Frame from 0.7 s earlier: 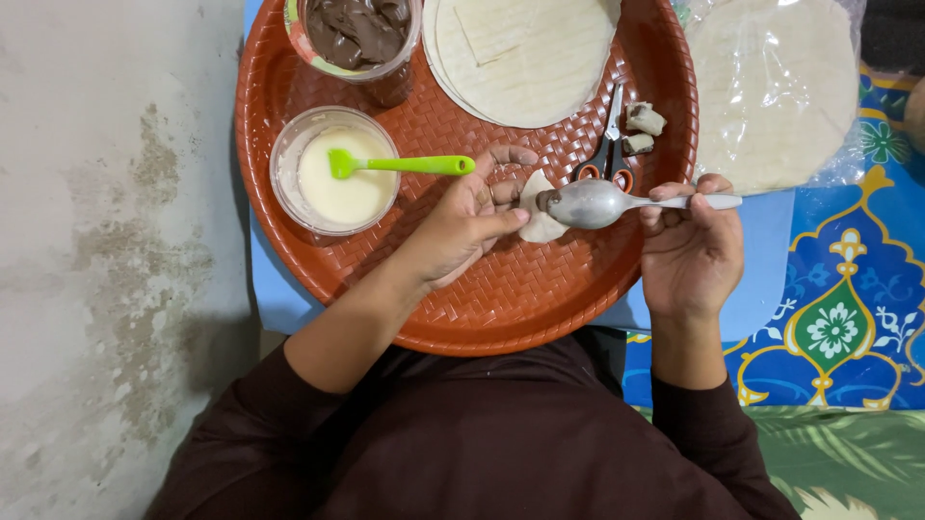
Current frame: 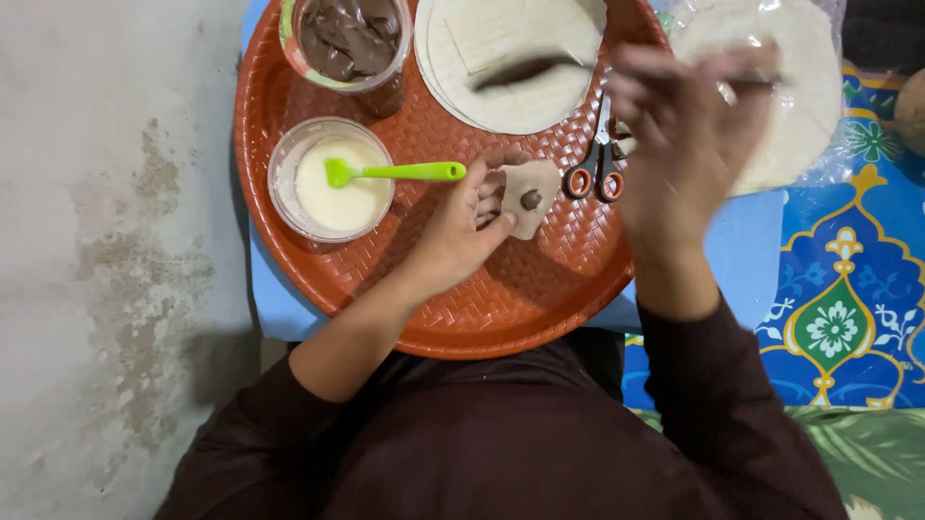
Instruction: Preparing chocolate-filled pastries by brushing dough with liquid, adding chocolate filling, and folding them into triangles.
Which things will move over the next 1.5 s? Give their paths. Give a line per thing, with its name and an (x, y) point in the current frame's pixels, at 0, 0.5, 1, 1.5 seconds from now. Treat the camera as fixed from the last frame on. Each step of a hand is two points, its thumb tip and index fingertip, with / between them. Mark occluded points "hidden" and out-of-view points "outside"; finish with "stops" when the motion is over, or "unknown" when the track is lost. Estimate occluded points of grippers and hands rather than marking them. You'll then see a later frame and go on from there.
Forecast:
metal spoon: (596, 65) outside stops
right hand: (709, 72)/(711, 68) outside (492, 40)/outside outside

